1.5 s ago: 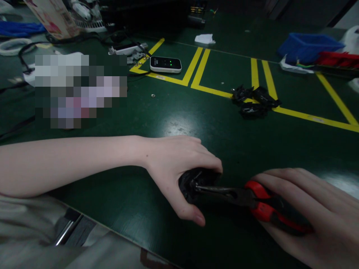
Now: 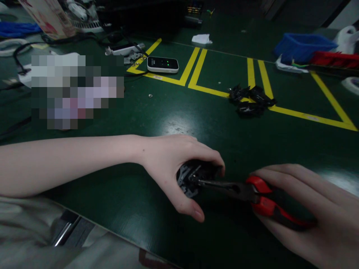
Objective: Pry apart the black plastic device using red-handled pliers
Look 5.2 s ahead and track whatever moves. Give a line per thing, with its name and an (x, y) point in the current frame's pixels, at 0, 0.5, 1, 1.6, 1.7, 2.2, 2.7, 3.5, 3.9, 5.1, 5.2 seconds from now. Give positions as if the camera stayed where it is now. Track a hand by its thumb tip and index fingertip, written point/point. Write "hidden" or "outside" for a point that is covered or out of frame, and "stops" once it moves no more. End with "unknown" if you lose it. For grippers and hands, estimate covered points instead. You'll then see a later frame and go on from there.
red-handled needle-nose pliers: (257, 194) (260, 188) (263, 183) (269, 183) (273, 183) (269, 181) (261, 195) (254, 201) (261, 191) (258, 177) (261, 178)
black plastic device: (194, 178) (195, 176) (196, 177) (196, 175) (196, 175) (201, 168) (198, 175) (193, 183) (197, 170) (199, 159) (199, 159)
left hand: (181, 212)/(218, 181) (183, 211)/(227, 170) (184, 212)/(228, 175) (178, 210)/(248, 172) (175, 211)/(250, 172) (189, 204)/(248, 162) (183, 213)/(219, 175) (184, 225)/(202, 175) (206, 218)/(206, 162) (219, 183)/(201, 159) (217, 184)/(202, 160)

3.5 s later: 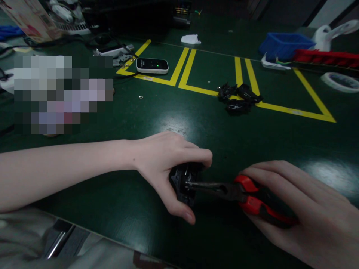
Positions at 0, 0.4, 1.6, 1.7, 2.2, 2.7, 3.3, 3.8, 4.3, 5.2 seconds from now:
red-handled needle-nose pliers: (244, 194) (250, 184) (247, 171) (250, 171) (245, 167) (236, 167) (238, 168) (237, 168) (236, 167) (252, 161)
black plastic device: (186, 182) (188, 168) (191, 157) (190, 157) (190, 153) (186, 157) (187, 157) (188, 158) (189, 158) (192, 150)
left hand: (178, 223)/(194, 173) (198, 215)/(198, 160) (210, 179)/(193, 157) (208, 181)/(194, 158) (205, 174)/(197, 156) (199, 169)/(191, 156) (202, 189)/(188, 160) (188, 163)/(189, 156) (203, 180)/(189, 156) (201, 172)/(210, 151)
right hand: (245, 195)/(234, 171) (249, 191)/(244, 169) (245, 183)/(242, 170) (249, 181)/(246, 166) (242, 177)/(241, 162) (235, 175)/(235, 165) (232, 180)/(234, 157) (230, 179)/(232, 159) (232, 177)/(235, 157) (243, 173)/(248, 153)

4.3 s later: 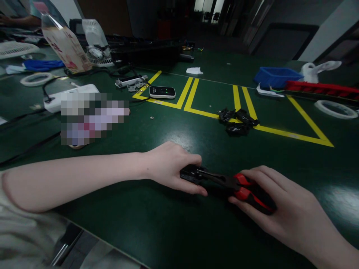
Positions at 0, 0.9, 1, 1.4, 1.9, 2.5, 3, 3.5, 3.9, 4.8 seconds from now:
red-handled needle-nose pliers: (237, 186) (252, 182) (249, 181) (246, 181) (246, 182) (244, 184) (273, 168) (278, 189) (254, 173) (235, 163)
black plastic device: (192, 175) (195, 167) (195, 166) (194, 165) (193, 166) (191, 168) (188, 167) (174, 171) (182, 162) (190, 152)
left hand: (205, 197)/(192, 173) (204, 188)/(212, 169) (204, 185)/(212, 168) (204, 183)/(209, 168) (205, 183)/(204, 176) (201, 186)/(204, 174) (199, 184)/(201, 174) (180, 177)/(188, 162) (192, 169)/(199, 157) (202, 156)/(199, 150)
right hand: (234, 196)/(235, 176) (244, 193)/(247, 173) (241, 194)/(244, 174) (236, 194)/(239, 182) (239, 195)/(241, 177) (236, 195)/(238, 183) (256, 175)/(248, 164) (250, 179)/(242, 162) (231, 163)/(233, 150) (222, 160)/(227, 148)

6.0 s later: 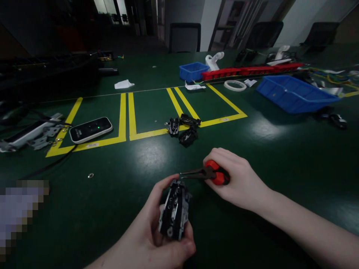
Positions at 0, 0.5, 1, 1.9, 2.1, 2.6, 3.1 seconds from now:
red-handled needle-nose pliers: (210, 173) (206, 186) (209, 189) (210, 196) (208, 195) (211, 188) (209, 188)
black plastic device: (174, 210) (174, 227) (171, 235) (166, 240) (161, 243) (164, 211) (162, 207)
left hand: (202, 247)/(175, 176) outside/(175, 183) outside/(184, 196) (193, 252)/(183, 190) (190, 255)/(181, 206) (165, 196)/(185, 182) (169, 184)/(184, 182)
right hand: (203, 172)/(206, 173) (203, 182)/(202, 182) (204, 183)/(202, 182) (208, 190)/(207, 194) (202, 188)/(207, 194) (203, 183)/(208, 187) (203, 185)/(207, 189)

